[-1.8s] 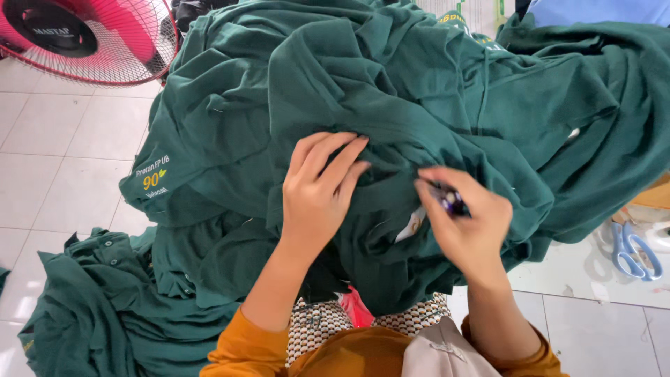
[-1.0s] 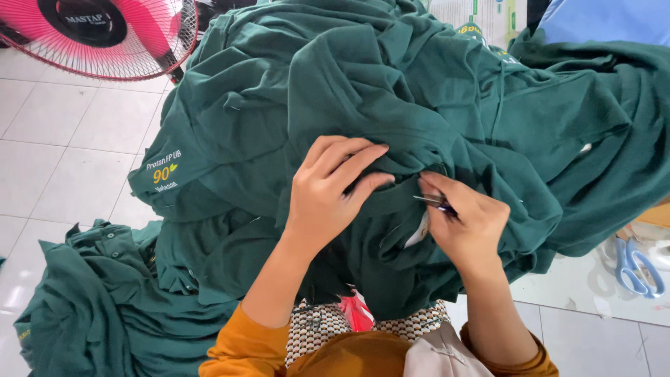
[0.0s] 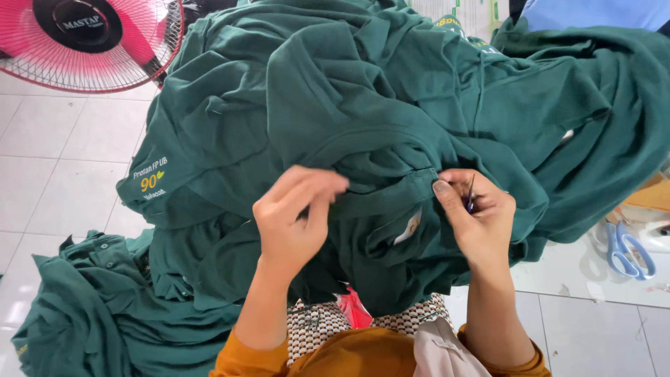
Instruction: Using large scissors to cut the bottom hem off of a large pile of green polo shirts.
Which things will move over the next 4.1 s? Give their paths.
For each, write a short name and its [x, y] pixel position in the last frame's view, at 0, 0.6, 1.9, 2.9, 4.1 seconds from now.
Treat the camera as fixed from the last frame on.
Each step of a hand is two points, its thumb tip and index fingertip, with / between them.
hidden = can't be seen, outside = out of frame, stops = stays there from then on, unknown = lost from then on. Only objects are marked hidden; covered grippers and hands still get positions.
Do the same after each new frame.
small dark thread snips: [470, 197] [464, 195] [458, 191] [430, 191] [404, 213]
left hand: [334, 180]/[352, 192] [406, 201]/[409, 187] [405, 180]/[411, 178] [401, 183]/[403, 200] [356, 199]/[360, 197]
right hand: [439, 183]/[442, 175] [436, 184]/[432, 186] [428, 188]/[422, 199] [420, 196]/[431, 204] [392, 213]/[404, 217]

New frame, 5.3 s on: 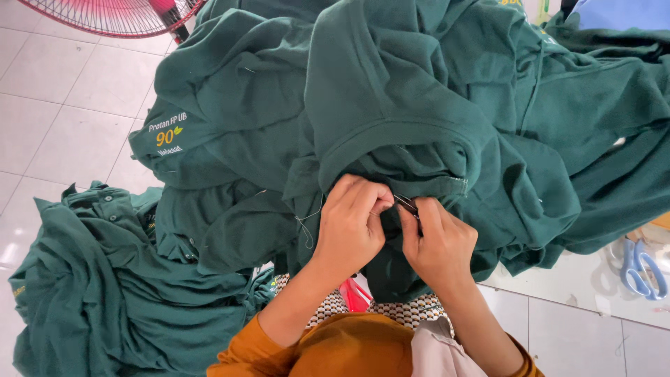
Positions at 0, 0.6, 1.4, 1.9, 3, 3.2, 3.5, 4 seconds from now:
small dark thread snips: [407, 205] [413, 203] [368, 197] [360, 198] [404, 200] [416, 202] [446, 212] [526, 155]
green polo shirt: [410, 147] [407, 144] [398, 149] [394, 150] [395, 147] [399, 147] [415, 136] [429, 138]
left hand: [387, 194]/[388, 205] [292, 189]/[295, 201] [323, 192]/[328, 188] [314, 203]/[316, 205] [317, 297]/[312, 292] [297, 229]/[306, 232] [346, 222]/[337, 223] [297, 172]/[296, 168]
right hand: [405, 207]/[415, 213] [403, 209]/[414, 218] [361, 197]/[370, 200] [356, 203]/[370, 199] [391, 203]/[392, 206] [384, 196]/[410, 175] [430, 187]/[441, 184] [501, 139]/[503, 171]

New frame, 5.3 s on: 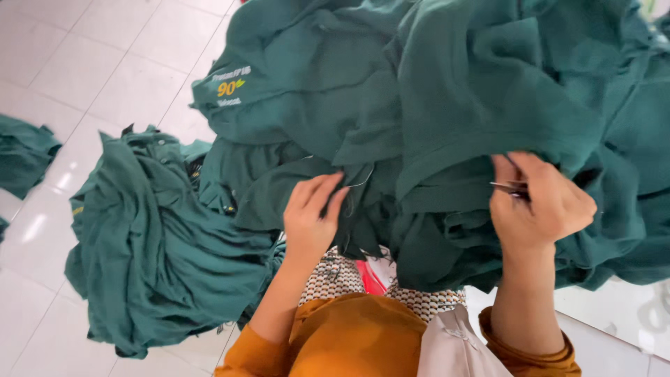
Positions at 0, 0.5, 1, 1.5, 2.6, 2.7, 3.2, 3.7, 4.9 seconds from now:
small dark thread snips: [513, 188] [616, 233] [567, 211] outside hidden hidden outside outside [652, 121]
green polo shirt: [487, 126] [481, 139] [488, 132] [495, 138] [655, 113] [548, 108] [493, 128] [489, 116] [466, 133]
left hand: [342, 187]/[340, 177] [319, 244]/[315, 248] [426, 216]/[427, 201] [454, 138]/[475, 121] outside outside [580, 44]/outside outside outside/[362, 29]
right hand: [501, 152]/[515, 161] [591, 187]/[587, 188] [531, 166]/[542, 170] [633, 318]/[634, 329] outside outside outside [664, 85]/outside [624, 92]/[638, 85]

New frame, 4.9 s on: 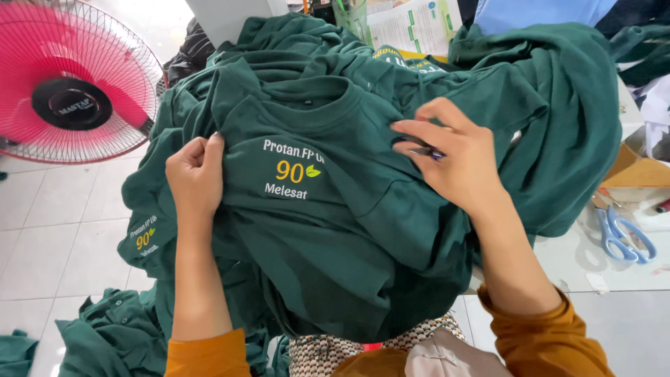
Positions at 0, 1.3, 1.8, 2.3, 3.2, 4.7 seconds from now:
small dark thread snips: [427, 150] [611, 307] [580, 204] [531, 200] [424, 192] [508, 322]
green polo shirt: [335, 199] [329, 202] [285, 219] [371, 147] [345, 174] [353, 188]
left hand: [214, 138]/[218, 161] [197, 137]/[166, 121] [54, 198]/[49, 141] [297, 12]/outside [267, 215]/[262, 201] [293, 292]/[299, 288]
right hand: [400, 137]/[401, 132] [567, 307]/[580, 316] [531, 212]/[539, 187] outside/[539, 11] [380, 161]/[387, 145] [490, 320]/[505, 337]

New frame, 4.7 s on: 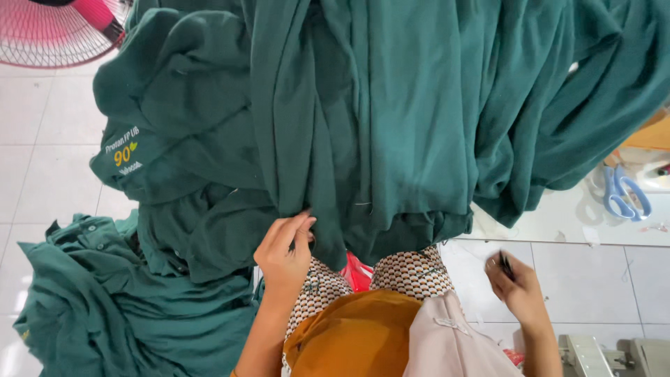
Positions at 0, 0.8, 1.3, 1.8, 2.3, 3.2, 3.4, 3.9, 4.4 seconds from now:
small dark thread snips: [506, 266] [508, 82] [513, 183] [530, 188] [528, 168] [495, 231] [487, 245] [534, 181] [530, 176]
left hand: [301, 222]/[309, 217] [295, 314]/[303, 313] [304, 277]/[320, 274] [359, 206]/[360, 197] [327, 301]/[319, 304] [338, 260]/[348, 259] [357, 229]/[353, 211] [349, 237]/[358, 241] [375, 214]/[366, 202]
right hand: [488, 264]/[500, 279] [472, 61]/[473, 44] [475, 171]/[477, 182] [475, 179]/[487, 175] [496, 154]/[496, 164] [384, 263]/[382, 265] [456, 228]/[459, 239] [504, 152]/[502, 157] [491, 145]/[507, 142]

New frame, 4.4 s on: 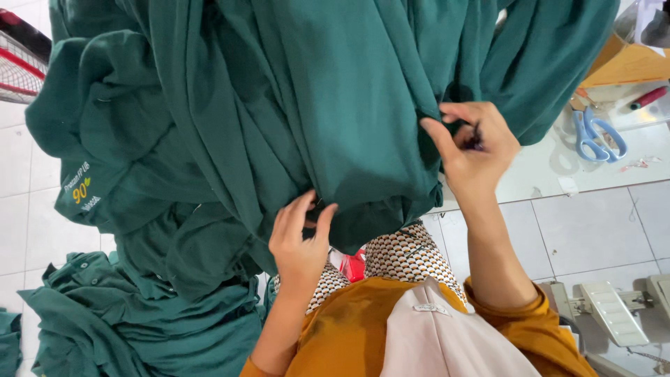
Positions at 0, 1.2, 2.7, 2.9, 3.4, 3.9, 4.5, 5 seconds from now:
small dark thread snips: [473, 138] [438, 132] [456, 149] [455, 158] [451, 171] [448, 248] [449, 145] [480, 143]
green polo shirt: [319, 99] [323, 86] [322, 105] [319, 107] [321, 109] [315, 114] [323, 114] [324, 112]
left hand: [328, 206]/[315, 196] [386, 160]/[389, 125] [375, 184]/[384, 162] [402, 171]/[396, 144] [384, 175]/[396, 163] [394, 193]/[382, 166] [403, 281]/[405, 287] [326, 198]/[315, 192]
right hand: [429, 113]/[444, 108] [421, 112]/[420, 113] [426, 139]/[423, 133] [426, 154]/[418, 144] [411, 165]/[414, 157] [450, 241]/[453, 251] [415, 143]/[430, 129] [456, 133]/[449, 134]

